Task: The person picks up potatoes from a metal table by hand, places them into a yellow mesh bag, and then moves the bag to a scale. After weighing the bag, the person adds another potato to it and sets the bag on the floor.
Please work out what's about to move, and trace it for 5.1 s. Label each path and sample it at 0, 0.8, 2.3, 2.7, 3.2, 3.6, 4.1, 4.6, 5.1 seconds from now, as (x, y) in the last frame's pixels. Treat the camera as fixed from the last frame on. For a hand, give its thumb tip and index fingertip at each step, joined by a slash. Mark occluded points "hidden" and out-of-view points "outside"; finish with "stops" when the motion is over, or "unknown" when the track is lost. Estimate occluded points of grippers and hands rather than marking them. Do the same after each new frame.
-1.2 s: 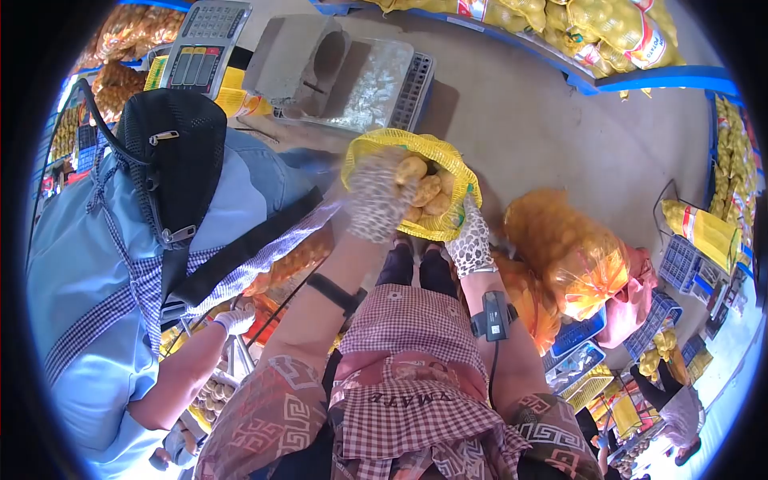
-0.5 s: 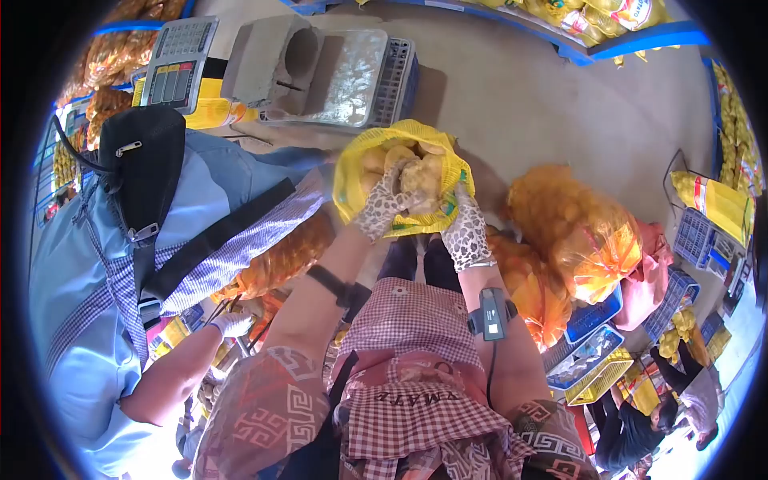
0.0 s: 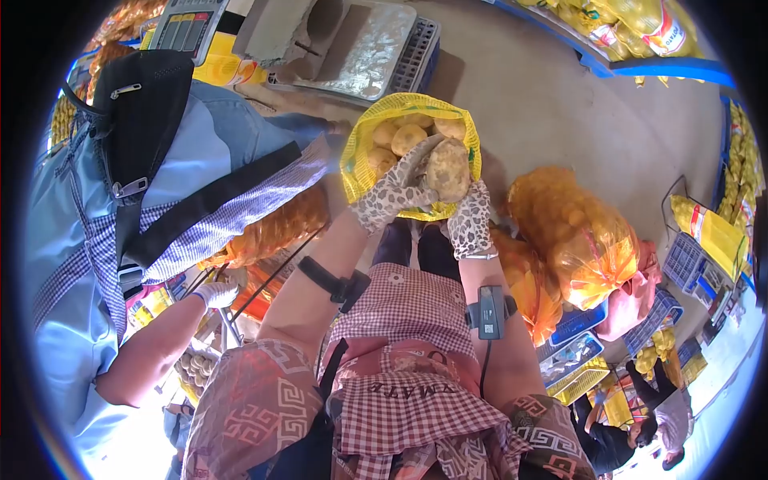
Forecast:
yellow mesh bag of potatoes: (410, 156) (414, 155) (419, 151) (420, 141) (409, 143) (400, 156) stops
large potato: (448, 169) (410, 153) hidden hidden hidden hidden hidden hidden hidden
left hand: (447, 194)/(445, 139) (388, 140)/(417, 127) (369, 182)/(330, 162) (361, 183)/(368, 194) (325, 308)/(328, 300) (286, 357)/(290, 344) (240, 362)/(226, 352) (237, 337)/(241, 330) (206, 347)/(207, 342)
right hand: (459, 170)/(452, 161) (461, 162)/(449, 160) (443, 177)/(449, 159) (459, 140)/(447, 139) (438, 164)/(444, 151) (421, 235)/(437, 219) (280, 338)/(286, 319) (232, 316)/(243, 308) (234, 317)/(243, 316)

